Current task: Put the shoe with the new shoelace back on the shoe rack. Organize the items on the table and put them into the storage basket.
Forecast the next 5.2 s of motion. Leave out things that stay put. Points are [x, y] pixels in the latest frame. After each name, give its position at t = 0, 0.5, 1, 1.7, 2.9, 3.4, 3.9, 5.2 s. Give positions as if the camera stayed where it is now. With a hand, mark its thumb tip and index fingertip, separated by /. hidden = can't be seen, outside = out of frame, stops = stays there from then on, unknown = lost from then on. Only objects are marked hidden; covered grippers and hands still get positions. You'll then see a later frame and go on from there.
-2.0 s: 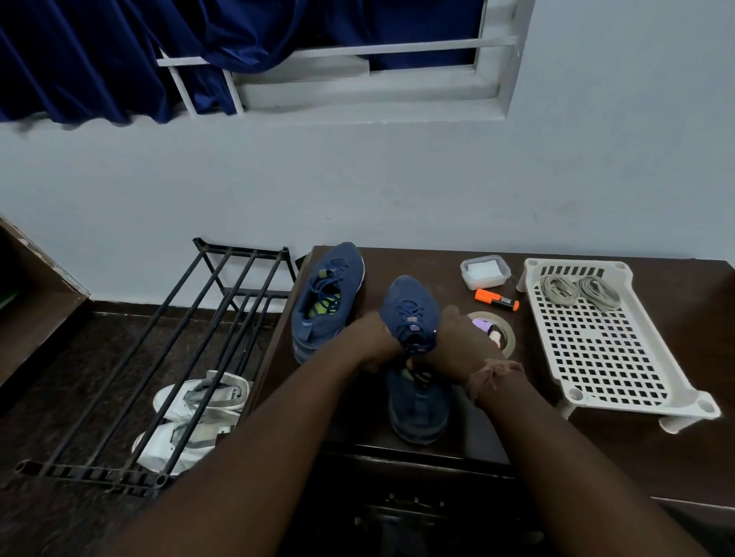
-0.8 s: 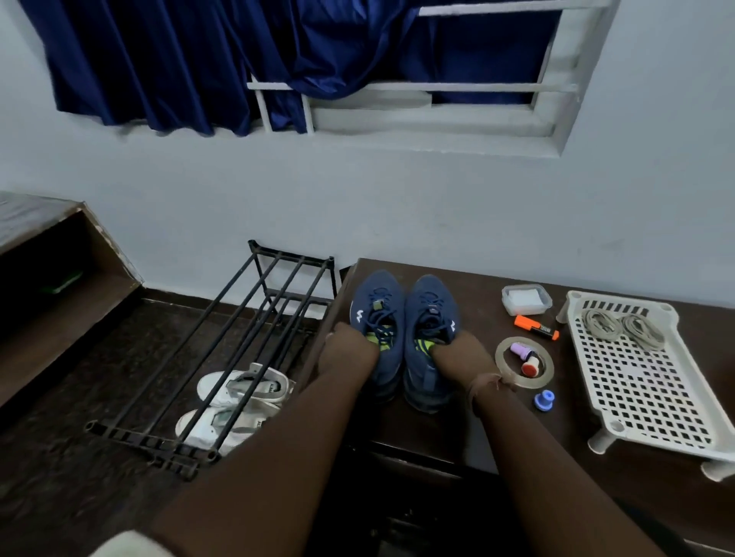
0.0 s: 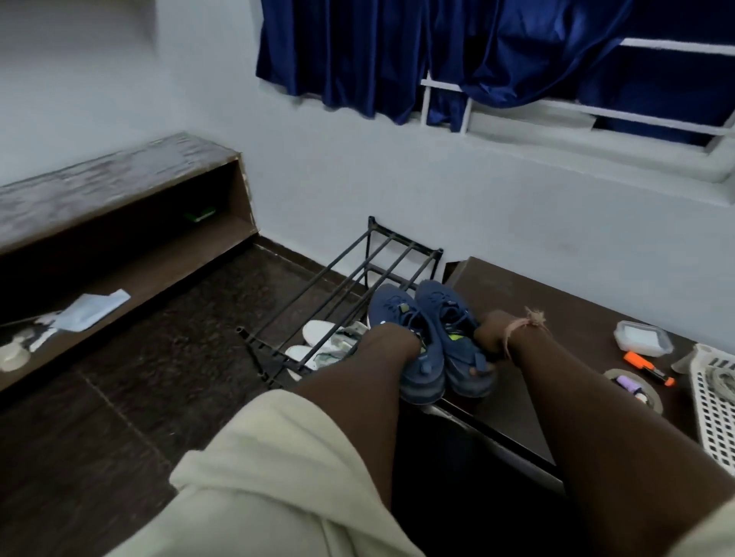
blue sneaker: [407, 338] [349, 335] [305, 333] [298, 336] stops
blue sneaker: [455, 335] [352, 293] [341, 306] [333, 309] stops
roll of clear tape: [633, 393] [633, 393] [633, 393] [633, 393] [617, 392] [627, 376] outside outside
right hand: [478, 336]/[477, 341] [379, 290]/[370, 290] [367, 296]/[359, 298] [464, 286]/[462, 284] [639, 396]/[649, 396] [637, 385]/[650, 383] outside [649, 395]/[639, 389]

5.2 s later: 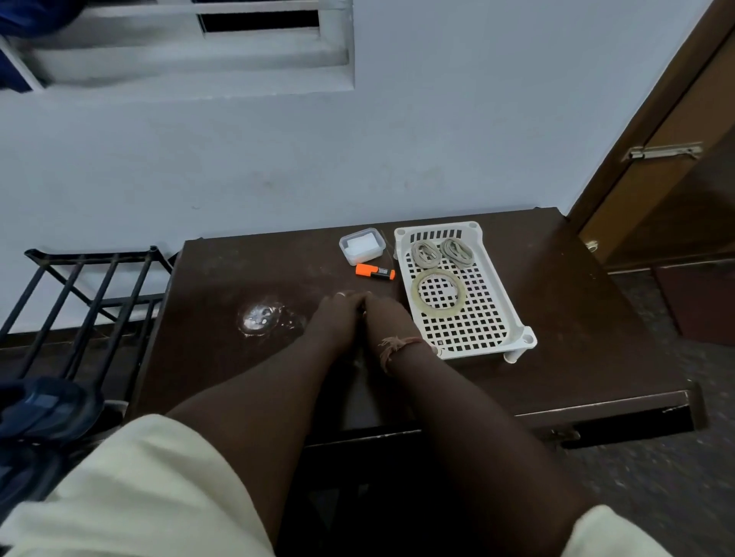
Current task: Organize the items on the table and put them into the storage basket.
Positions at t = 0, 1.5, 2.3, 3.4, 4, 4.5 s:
small purple bottle: hidden [438, 271] [487, 279] hidden hidden [489, 277]
small blue bottle: hidden hidden [390, 344] [465, 291] [486, 286] [487, 290]
left hand: [359, 315]/[370, 297] [439, 278]/[438, 263] [386, 342]/[386, 313] [421, 294]/[426, 252] [362, 292]/[369, 270] [368, 285]/[370, 272]
right hand: [369, 308]/[365, 303] [476, 283]/[468, 265] [495, 274]/[489, 277] [465, 286]/[464, 286] [485, 288]/[484, 290] [487, 280]/[490, 281]

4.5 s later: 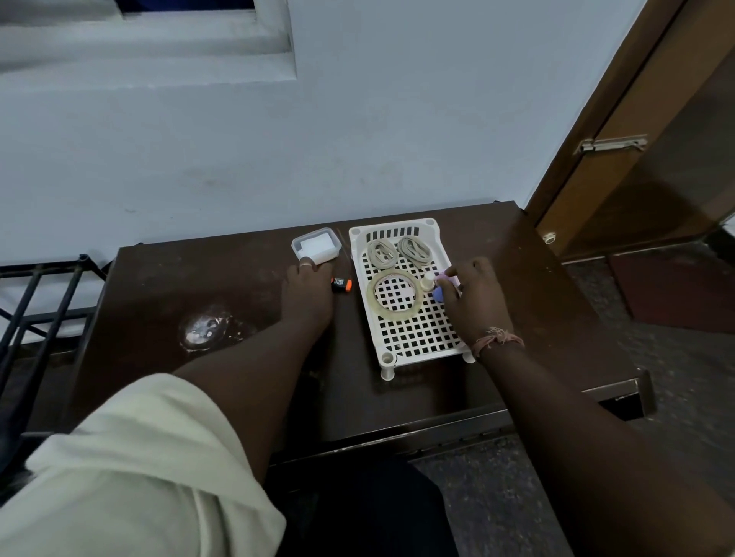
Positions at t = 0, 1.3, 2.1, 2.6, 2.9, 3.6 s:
orange highlighter: [339, 284] [448, 313] [444, 303] hidden hidden hidden
small clear plastic box: [316, 246] [316, 246] [316, 246] [321, 245] [324, 241] [397, 299]
left hand: [323, 288]/[325, 275] [357, 311]/[374, 301] [312, 278]/[311, 251] [318, 264]/[300, 239] [324, 262]/[312, 237] [389, 326]/[378, 276]
right hand: [443, 279]/[446, 280] [458, 333]/[465, 327] [439, 299]/[446, 302] [405, 295]/[406, 300] [393, 282]/[396, 289] [431, 298]/[424, 296]

